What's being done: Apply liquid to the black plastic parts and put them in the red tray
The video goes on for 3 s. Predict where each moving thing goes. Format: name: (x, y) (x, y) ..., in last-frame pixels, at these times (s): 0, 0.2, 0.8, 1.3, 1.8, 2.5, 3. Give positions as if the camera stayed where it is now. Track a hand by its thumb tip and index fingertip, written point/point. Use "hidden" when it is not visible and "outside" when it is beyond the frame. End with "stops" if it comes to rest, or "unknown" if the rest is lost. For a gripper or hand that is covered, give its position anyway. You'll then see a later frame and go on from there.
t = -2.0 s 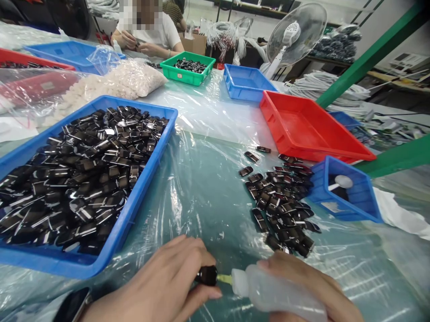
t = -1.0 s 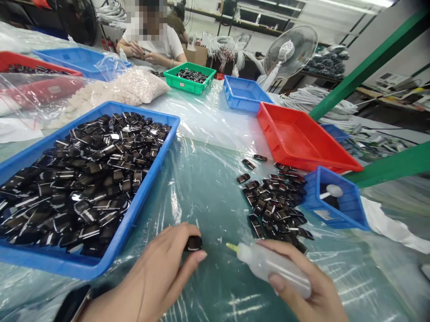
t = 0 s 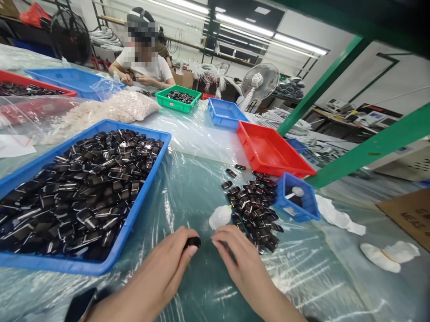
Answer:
translucent squeeze bottle with yellow nozzle: (220, 216) (220, 216) (220, 216) (220, 216) (220, 216) (224, 218) (277, 219)
glossy black plastic part: (193, 242) (200, 255) (204, 264) (205, 268) (205, 273) hidden hidden
left hand: (195, 244)/(202, 242) (200, 258)/(208, 255) (204, 268)/(211, 263) (206, 274)/(212, 266) (212, 285)/(216, 273) (191, 237)/(200, 219) (239, 202)/(238, 191)
right hand: (218, 242)/(210, 247) (216, 248)/(215, 255) (217, 259)/(216, 265) (219, 264)/(217, 268) (213, 269)/(215, 267) (225, 221)/(228, 208) (279, 217)/(274, 207)

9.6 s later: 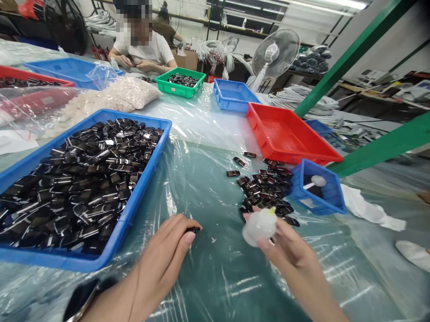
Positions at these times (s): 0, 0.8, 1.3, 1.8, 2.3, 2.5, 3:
translucent squeeze bottle with yellow nozzle: (259, 227) (227, 213) (227, 213) (227, 213) (248, 210) (294, 209) (299, 221)
glossy black plastic part: (193, 231) (202, 252) (204, 260) (209, 272) hidden hidden hidden
left hand: (190, 230)/(203, 233) (206, 258)/(215, 248) (211, 273)/(216, 257) (210, 281)/(220, 260) (197, 226)/(192, 213) (237, 223)/(229, 219) (240, 218)/(239, 222)
right hand: (255, 231)/(250, 211) (223, 241)/(219, 249) (219, 256)/(218, 261) (221, 264)/(219, 254) (240, 212)/(247, 200) (280, 206)/(284, 196) (290, 215)/(287, 200)

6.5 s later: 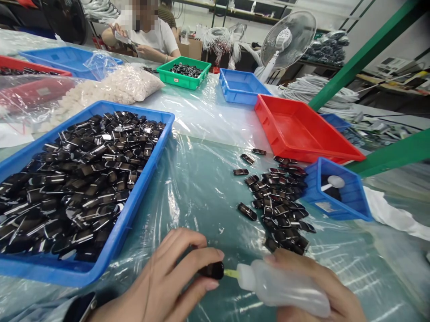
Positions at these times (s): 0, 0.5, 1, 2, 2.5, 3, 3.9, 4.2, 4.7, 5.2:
translucent squeeze bottle with yellow nozzle: hidden hidden (284, 285) (280, 278) (266, 235) (235, 218) (235, 218) (235, 218) (235, 218) (271, 209)
glossy black plastic part: (212, 270) (209, 269) (213, 264) (212, 266) (197, 240) (197, 241) (210, 272) (210, 275) (205, 288) hidden
left hand: (210, 276)/(222, 259) (214, 279)/(221, 263) (208, 269)/(222, 247) (209, 275)/(222, 247) (194, 246)/(208, 225) (196, 247)/(207, 233) (208, 280)/(226, 266) (210, 279)/(232, 263) (185, 281)/(211, 255) (199, 239)/(206, 222)

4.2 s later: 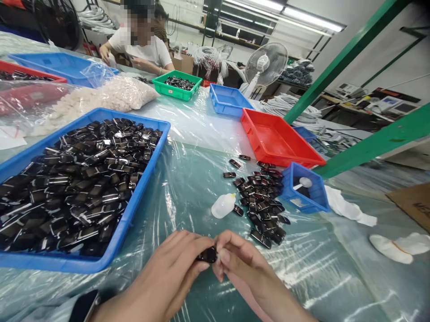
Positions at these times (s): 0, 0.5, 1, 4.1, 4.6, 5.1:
translucent squeeze bottle with yellow nozzle: (223, 206) (223, 206) (256, 202) hidden hidden (265, 256)
glossy black plastic part: (238, 210) (238, 210) hidden (209, 255) stops
left hand: (206, 258)/(224, 245) (188, 255)/(208, 234) (196, 229)/(202, 215) (213, 263)/(220, 246) (215, 260)/(219, 246) (211, 262)/(219, 236)
right hand: (222, 252)/(222, 255) (232, 246)/(231, 237) (245, 204)/(249, 191) unknown

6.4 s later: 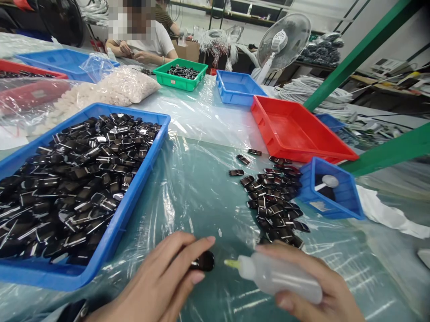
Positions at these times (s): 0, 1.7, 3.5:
translucent squeeze bottle with yellow nozzle: (279, 276) (250, 218) (250, 218)
glossy black plastic part: (203, 261) (198, 257) (212, 285)
left hand: (196, 268)/(213, 240) (196, 263)/(213, 249) (212, 295)/(222, 269)
right hand: (277, 275)/(264, 247) (231, 246)/(226, 250) unknown

